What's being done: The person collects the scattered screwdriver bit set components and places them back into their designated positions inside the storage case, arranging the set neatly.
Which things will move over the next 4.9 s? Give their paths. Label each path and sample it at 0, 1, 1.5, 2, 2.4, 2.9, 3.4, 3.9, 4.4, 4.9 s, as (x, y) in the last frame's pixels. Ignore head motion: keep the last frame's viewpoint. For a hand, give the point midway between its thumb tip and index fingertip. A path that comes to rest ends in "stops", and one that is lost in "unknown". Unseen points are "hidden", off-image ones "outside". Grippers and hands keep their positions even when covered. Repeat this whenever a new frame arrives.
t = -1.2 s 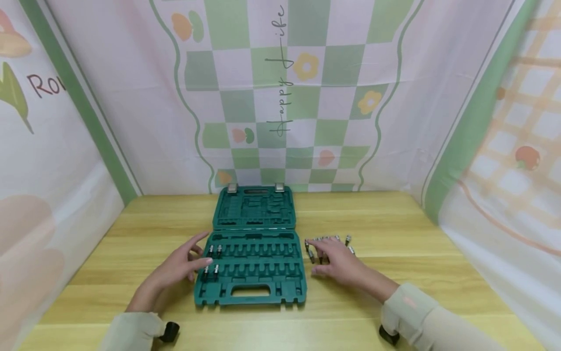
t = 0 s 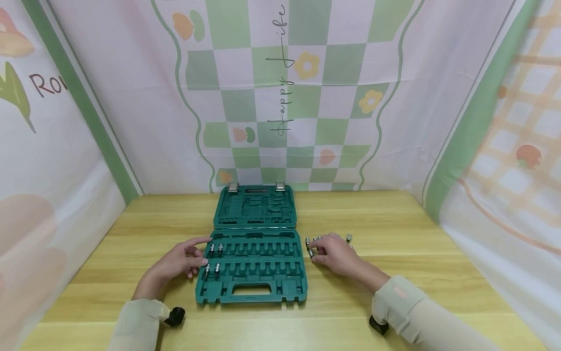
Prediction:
silver socket bit with dark tip: (311, 254) (312, 254) (310, 253) (303, 245) (296, 240) (287, 241) (278, 240) (270, 240) (263, 244) (257, 245)
right hand: (321, 253) (322, 256) (321, 255) (313, 247) (306, 241) (298, 240) (289, 238) (281, 238) (273, 241) (267, 243)

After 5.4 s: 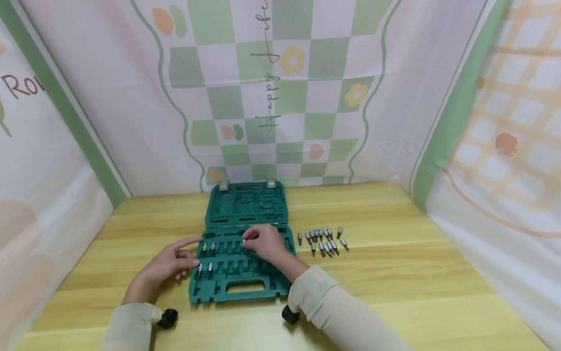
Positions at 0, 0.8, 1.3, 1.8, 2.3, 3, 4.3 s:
silver socket bit with dark tip: (245, 244) (233, 243) (227, 244) (221, 246) stops
right hand: (254, 241) (244, 241) (237, 243) (231, 242) (231, 244) (232, 244) (253, 230)

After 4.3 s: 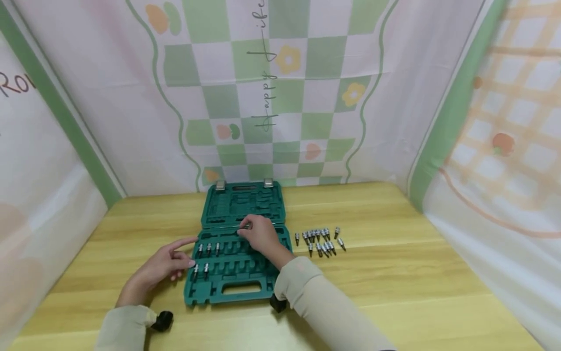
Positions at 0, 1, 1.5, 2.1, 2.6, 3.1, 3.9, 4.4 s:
silver socket bit with dark tip: (297, 238) (297, 238) (297, 238) (297, 238) (297, 237) (297, 239) (291, 234) (281, 233)
right hand: (250, 231) (278, 223) (293, 227) (304, 233) (306, 237) (308, 236) (302, 232) (292, 230)

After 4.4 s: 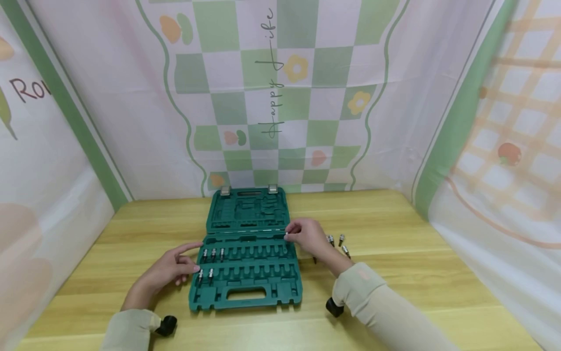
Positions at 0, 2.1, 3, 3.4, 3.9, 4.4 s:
silver socket bit with dark tip: (286, 239) (244, 257) (229, 266) (223, 269) (220, 271) (220, 273)
right hand: (297, 236) (254, 253) (239, 262) (234, 265) (230, 268) (230, 268)

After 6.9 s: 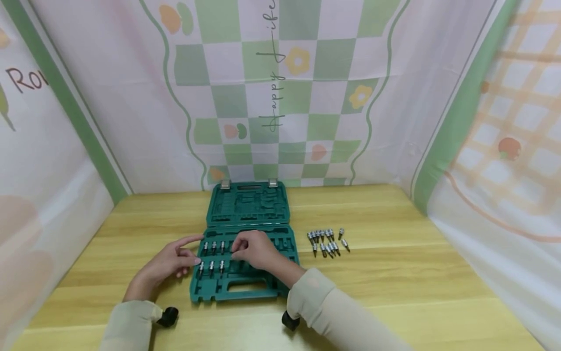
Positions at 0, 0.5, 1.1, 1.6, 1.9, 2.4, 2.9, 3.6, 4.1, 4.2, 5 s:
silver socket bit with dark tip: (315, 250) (315, 250) (315, 250) (315, 250) (315, 250) (315, 250) (315, 250) (314, 251) (314, 251) (313, 251) (300, 239)
right hand: (244, 254) (264, 247) (286, 241) (300, 240) (308, 241) (321, 243) (324, 246) (326, 249) (324, 249) (323, 248) (310, 235)

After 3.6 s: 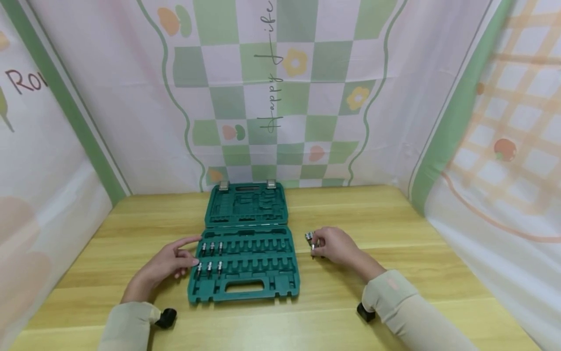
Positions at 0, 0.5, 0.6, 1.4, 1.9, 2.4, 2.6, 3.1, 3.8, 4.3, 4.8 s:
silver socket bit with dark tip: (312, 252) (312, 251) (311, 251) (298, 240) (286, 239) (275, 239) (270, 242) (260, 246) (247, 251) (241, 255) (234, 257)
right hand: (324, 250) (322, 249) (321, 249) (308, 236) (297, 235) (285, 236) (281, 239) (271, 244) (258, 249) (251, 252) (245, 254)

